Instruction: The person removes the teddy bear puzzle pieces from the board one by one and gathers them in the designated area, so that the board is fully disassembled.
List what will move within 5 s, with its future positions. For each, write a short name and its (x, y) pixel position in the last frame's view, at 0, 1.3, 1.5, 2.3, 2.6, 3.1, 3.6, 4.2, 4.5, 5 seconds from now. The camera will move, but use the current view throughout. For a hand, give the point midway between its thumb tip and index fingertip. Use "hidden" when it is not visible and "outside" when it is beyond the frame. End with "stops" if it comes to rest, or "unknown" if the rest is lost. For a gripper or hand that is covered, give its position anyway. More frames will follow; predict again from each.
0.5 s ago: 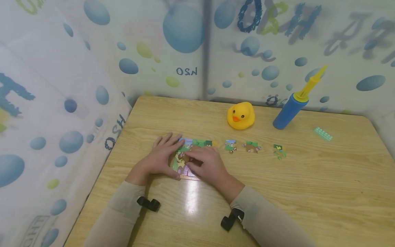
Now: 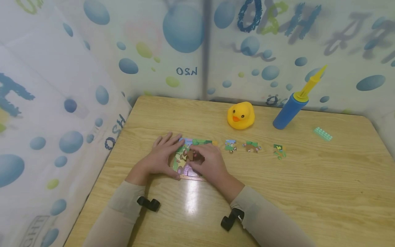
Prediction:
puzzle piece with brown bear arm and yellow patch: (188, 156) (191, 156) (192, 155) (200, 159) (211, 160) (226, 162) (232, 165) stops
right hand: (185, 155) (187, 154) (187, 154) (197, 159) (208, 161) (223, 163) (229, 166) (231, 165) (229, 161) (217, 161)

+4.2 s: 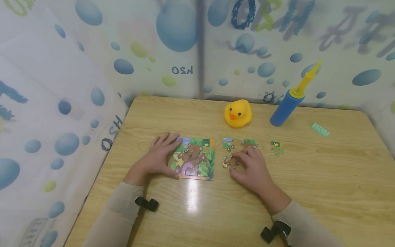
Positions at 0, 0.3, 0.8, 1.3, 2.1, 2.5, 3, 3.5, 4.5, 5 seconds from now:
brown bear torso puzzle piece: (193, 158) (193, 158) (193, 158) (193, 158) (193, 158) (194, 157) (194, 157) (193, 157) (196, 158) (205, 162)
right hand: (228, 163) (227, 160) (215, 159) (195, 158) (187, 156) (187, 156) (187, 157) (188, 155) (195, 159) (205, 164)

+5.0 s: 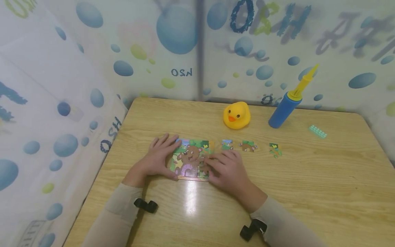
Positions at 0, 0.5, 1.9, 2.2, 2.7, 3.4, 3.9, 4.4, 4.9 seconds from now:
brown bear torso puzzle piece: (204, 163) (224, 165) (249, 165) stops
right hand: (204, 165) (224, 165) (249, 168) (248, 167) (237, 166) (208, 160) (201, 161) stops

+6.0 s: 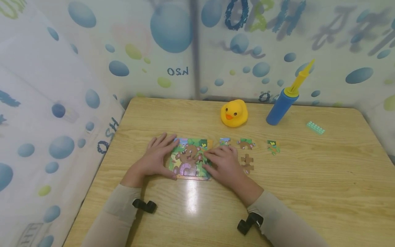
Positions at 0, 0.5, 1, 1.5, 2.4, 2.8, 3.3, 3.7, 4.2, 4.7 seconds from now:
puzzle piece with bear paw and green leaves: (203, 158) (204, 160) (204, 161) (208, 162) (254, 158) (271, 161) (274, 165) stops
right hand: (199, 160) (201, 162) (203, 163) (210, 165) (255, 160) (271, 163) (275, 166) stops

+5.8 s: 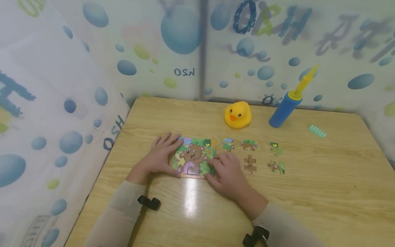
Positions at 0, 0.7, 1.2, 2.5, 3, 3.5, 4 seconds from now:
corner puzzle piece with bear foot and yellow tab: (180, 169) (180, 169) (180, 169) (182, 169) (183, 169) (188, 172) (200, 180)
right hand: (203, 169) (176, 163) (176, 163) (179, 167) (180, 168) (185, 172) (198, 183)

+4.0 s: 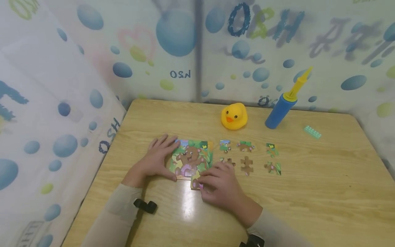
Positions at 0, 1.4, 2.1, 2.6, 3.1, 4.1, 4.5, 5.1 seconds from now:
corner puzzle piece with bear foot and yellow tab: (197, 182) (226, 187) (226, 188) hidden hidden hidden hidden hidden
right hand: (195, 185) (226, 193) (221, 187) (200, 182) (188, 172) stops

